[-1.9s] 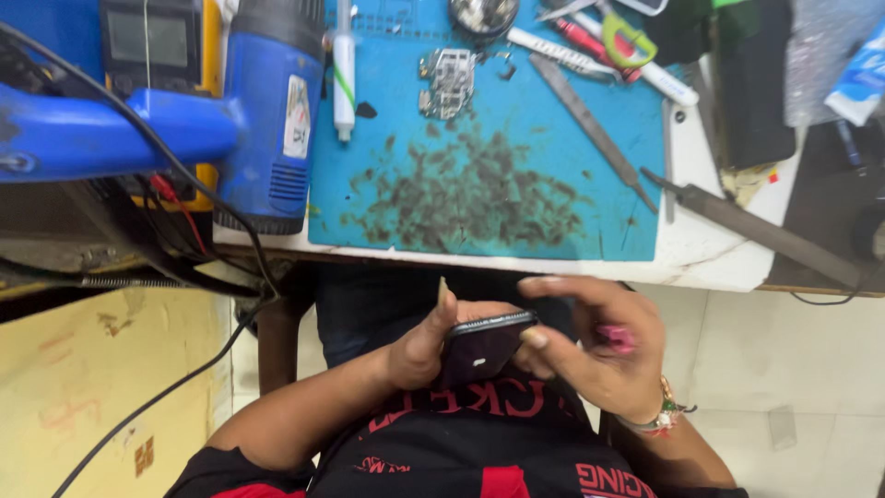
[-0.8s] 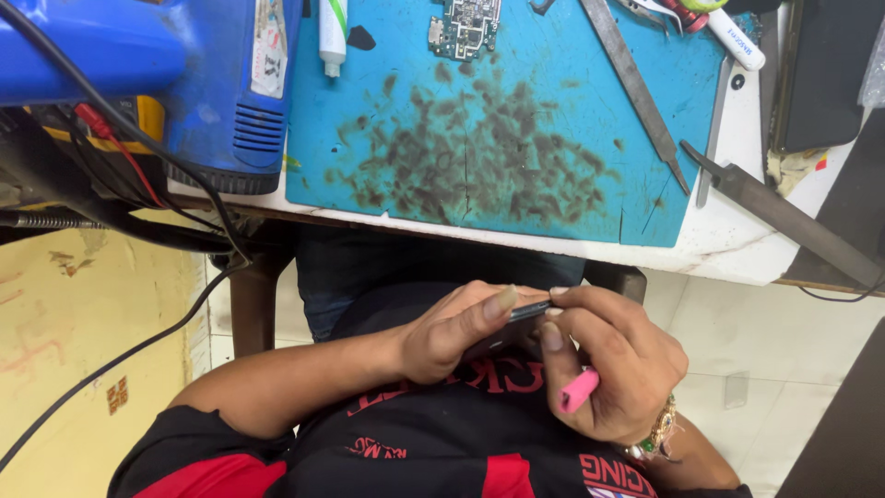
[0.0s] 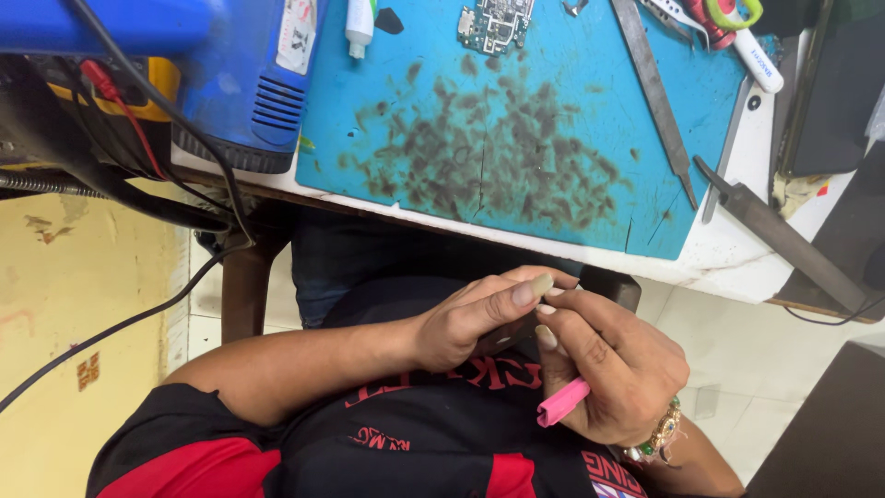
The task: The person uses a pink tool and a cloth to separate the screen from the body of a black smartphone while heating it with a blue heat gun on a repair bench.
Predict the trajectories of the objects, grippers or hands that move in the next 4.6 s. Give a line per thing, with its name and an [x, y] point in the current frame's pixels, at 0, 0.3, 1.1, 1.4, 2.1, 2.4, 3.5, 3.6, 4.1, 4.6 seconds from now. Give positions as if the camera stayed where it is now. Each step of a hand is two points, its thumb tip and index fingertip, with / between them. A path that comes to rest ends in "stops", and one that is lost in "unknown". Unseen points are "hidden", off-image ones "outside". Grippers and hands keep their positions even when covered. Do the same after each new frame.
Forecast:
black smartphone: [512, 333] [506, 335] [514, 322] [522, 319] [554, 329] [541, 332] [530, 339] [530, 338] [539, 338] [543, 337]
pink pry tool: [564, 401] [549, 398] [589, 350] [622, 349] [788, 354] [721, 356] [676, 330] [678, 331] [701, 322] [709, 312]
left hand: [528, 282]/[574, 288] [526, 278]/[570, 283] [526, 266]/[576, 306] [519, 287]/[558, 319] [542, 288]/[592, 326] [546, 291]/[598, 321] [546, 292]/[583, 314] [547, 292]/[582, 309] [556, 297]/[584, 307] [558, 297]/[590, 310]
right hand: [545, 317]/[547, 304] [541, 320]/[541, 301] [559, 309]/[556, 301] [578, 307]/[579, 300] [679, 354]/[681, 300] [610, 379]/[611, 331] [582, 346]/[591, 313] [581, 344]/[590, 309] [608, 346]/[606, 311] [610, 336]/[611, 303]

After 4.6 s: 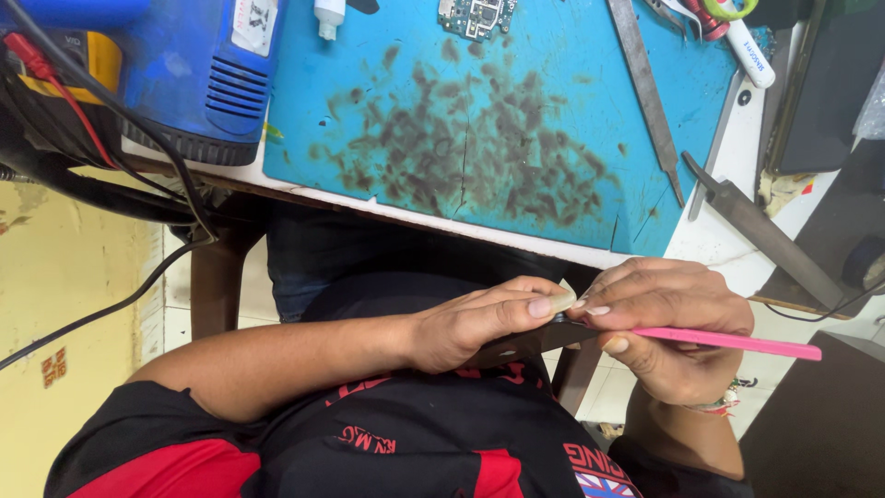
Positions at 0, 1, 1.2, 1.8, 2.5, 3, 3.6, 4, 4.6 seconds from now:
black smartphone: [528, 342] [512, 161] [506, 162] [508, 130] stops
pink pry tool: [708, 338] [733, 305] [741, 294] [755, 61] [755, 35] stops
blue heat gun: [203, 55] [203, 55] [203, 55] outside outside [401, 95] [781, 30] outside outside
left hand: [543, 301]/[576, 312] [550, 228]/[545, 152] [539, 217]/[536, 119] [172, 111]/outside outside [237, 155]/outside unknown
right hand: [597, 344]/[598, 308] [689, 252]/[699, 209] [691, 245]/[690, 200] [713, 111]/[756, 134] [661, 160]/[693, 166] [587, 197]/[774, 159] [639, 104]/outside outside outside

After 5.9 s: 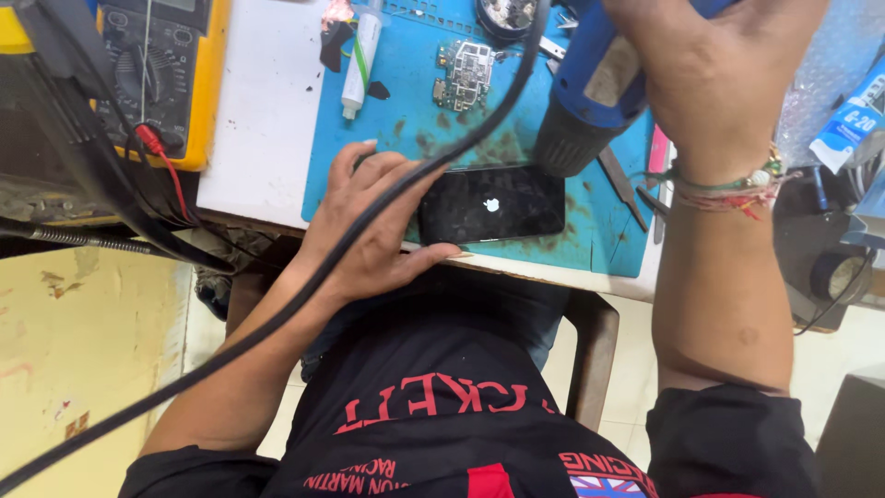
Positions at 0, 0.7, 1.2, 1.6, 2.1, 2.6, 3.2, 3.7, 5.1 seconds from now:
blue heat gun: [606, 69] [539, 74] [568, 63] [557, 61] [536, 68] [502, 63] [502, 61] [553, 62] [602, 61]
left hand: [458, 256]/[443, 156] [459, 250]/[424, 147] [390, 153]/[390, 100] [379, 151]/[383, 102] [380, 138]/[380, 92] [376, 143]/[381, 95] [377, 146]/[387, 106] [377, 144]/[390, 107] [371, 147]/[379, 106]
right hand: [644, 11]/outside [556, 18]/outside [568, 24]/outside [566, 51]/outside [540, 53]/outside [506, 51]/outside [496, 53]/outside [545, 74]/outside [575, 90]/outside

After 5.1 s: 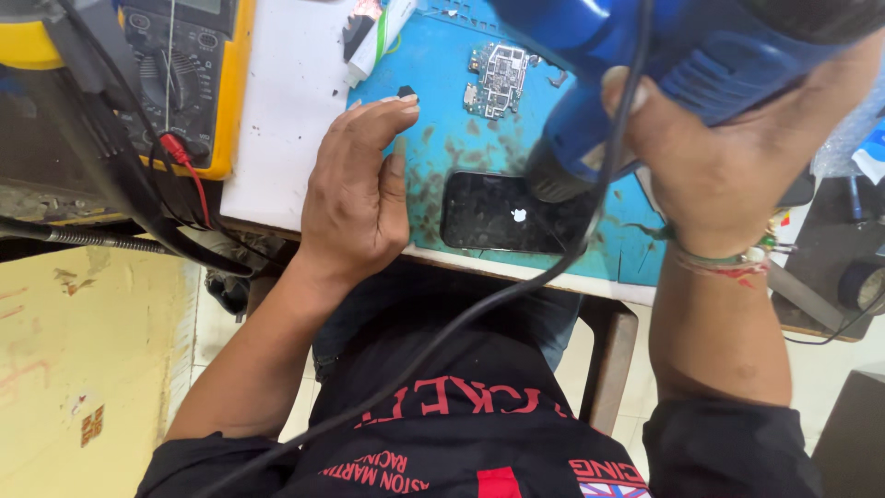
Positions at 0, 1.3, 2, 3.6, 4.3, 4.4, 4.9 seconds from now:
pink pry tool: [711, 147] [711, 147] [711, 147] [723, 135] [668, 138] [669, 139] [658, 148]
blue heat gun: [643, 69] [693, 97] [447, 187] [299, 99] stops
left hand: [397, 152]/[409, 111] [394, 153]/[403, 110] [340, 296]/[335, 166] unknown
right hand: [614, 100]/[802, 3] [721, 110]/[783, 62] [449, 239]/[417, 229] [644, 160]/[637, 151] [617, 194]/[610, 169] [619, 194]/[611, 171] [620, 200]/[610, 175]

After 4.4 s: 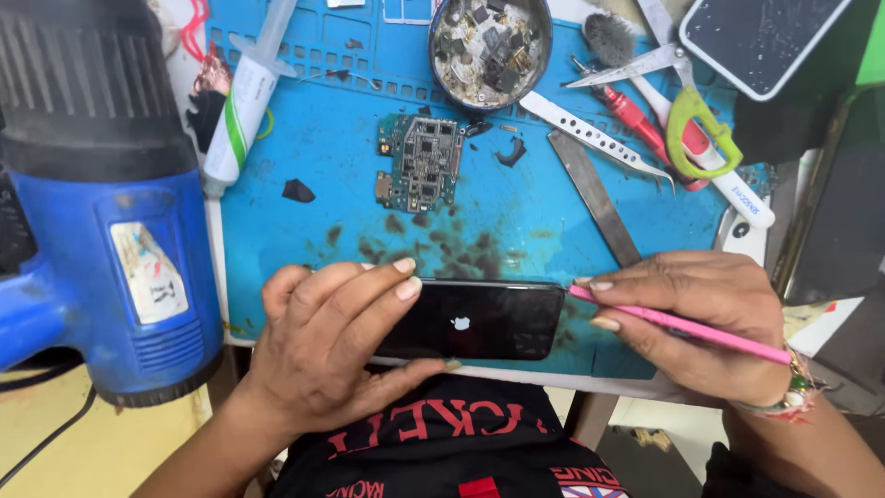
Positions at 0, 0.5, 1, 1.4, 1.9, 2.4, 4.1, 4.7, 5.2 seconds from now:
black smartphone: [463, 320] [462, 318] [461, 319] [460, 319] [468, 319] [468, 319] [468, 319] [466, 350] [490, 333]
pink pry tool: [680, 325] [677, 328] [676, 330] [679, 329] [675, 325] [728, 419] hidden [549, 447] [585, 435]
stained beige cloth: hidden hidden hidden hidden hidden hidden hidden [431, 425] [445, 356]
left hand: [438, 362]/[408, 283] [439, 360]/[411, 295] [436, 361]/[411, 297] [435, 359]/[411, 296] [417, 376]/[372, 312] [446, 432]/[416, 437] outside [403, 435]/[392, 441] [402, 396]/[402, 323]
right hand: [608, 316]/[601, 284] [609, 323]/[600, 285] [607, 325]/[595, 290] [605, 322]/[597, 290] [605, 312]/[600, 289] [645, 365]/[670, 339] unknown

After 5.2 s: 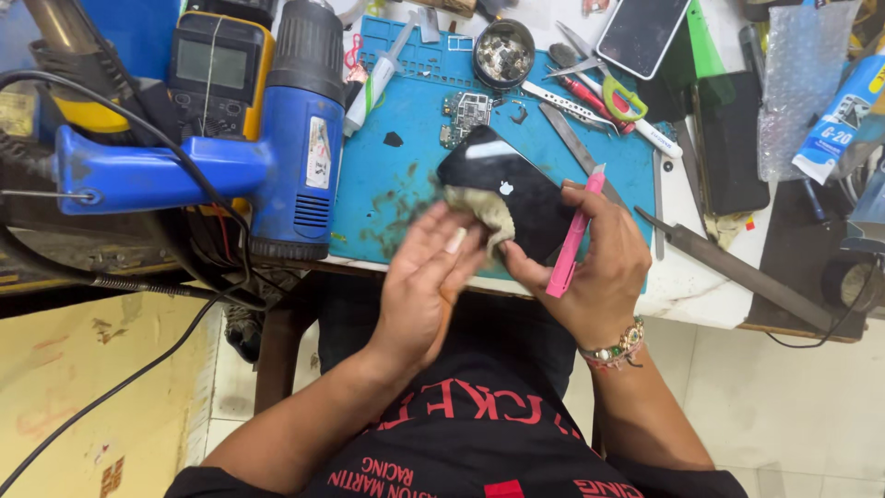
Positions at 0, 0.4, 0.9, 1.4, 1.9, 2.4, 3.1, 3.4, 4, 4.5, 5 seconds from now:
black smartphone: [506, 190] [503, 208] [485, 219] [497, 209] [522, 229] [528, 227] [535, 232] [537, 242] [532, 243] stops
pink pry tool: [577, 231] [635, 268] [614, 281] [580, 281] [566, 260] [651, 266] [655, 284] [643, 312] [623, 310] [645, 288] [648, 275]
stained beige cloth: [480, 212] [507, 277] [523, 287] [474, 284] [516, 149] [525, 188] [518, 215] [520, 236] [517, 238] stops
left hand: [454, 239]/[450, 201] [491, 226]/[500, 223] [468, 271]/[470, 253] [442, 284]/[441, 275] [500, 218]/[528, 170] [501, 199]/[496, 191] [487, 222]/[509, 190] [481, 232]/[509, 209] [481, 233]/[503, 214] [477, 233]/[500, 223] [466, 238]/[500, 227]
right hand: [508, 243]/[570, 195] [591, 246]/[639, 207] [584, 252]/[607, 220] [527, 275]/[580, 236] [506, 276]/[563, 213] [593, 250]/[647, 219] [609, 261]/[632, 227] [582, 292]/[605, 269] [568, 288]/[586, 273] [581, 267]/[592, 258] [582, 256]/[588, 248]

